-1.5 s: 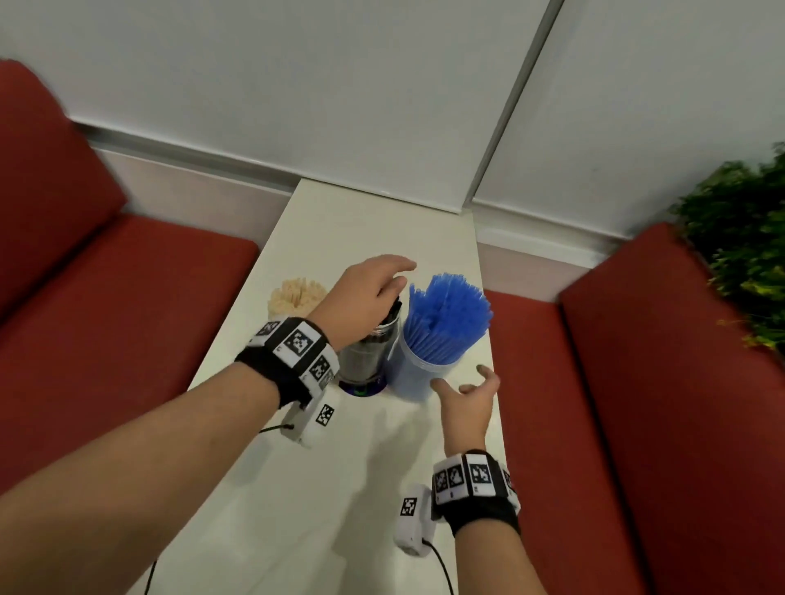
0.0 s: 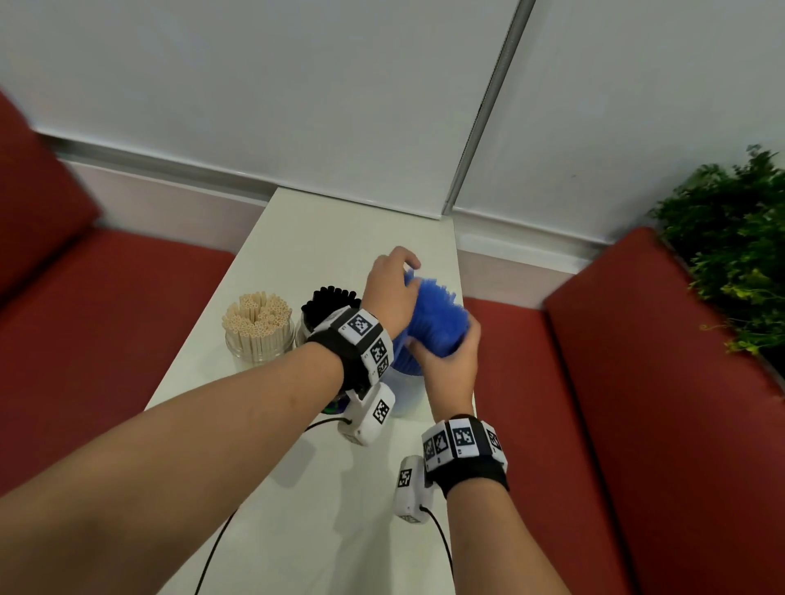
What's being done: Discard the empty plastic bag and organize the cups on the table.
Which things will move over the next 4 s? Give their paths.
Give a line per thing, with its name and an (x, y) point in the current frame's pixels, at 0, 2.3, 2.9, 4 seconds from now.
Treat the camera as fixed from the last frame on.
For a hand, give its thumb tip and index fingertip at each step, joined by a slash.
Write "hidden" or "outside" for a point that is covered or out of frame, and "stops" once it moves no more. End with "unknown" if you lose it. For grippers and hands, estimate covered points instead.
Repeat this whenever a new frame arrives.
left hand: (410, 274)/(416, 265) (332, 329)/(325, 310) (254, 336)/(247, 313) (257, 348)/(243, 307)
right hand: (406, 341)/(454, 309) (301, 307)/(316, 278) (199, 330)/(217, 288) (221, 311)/(252, 281)

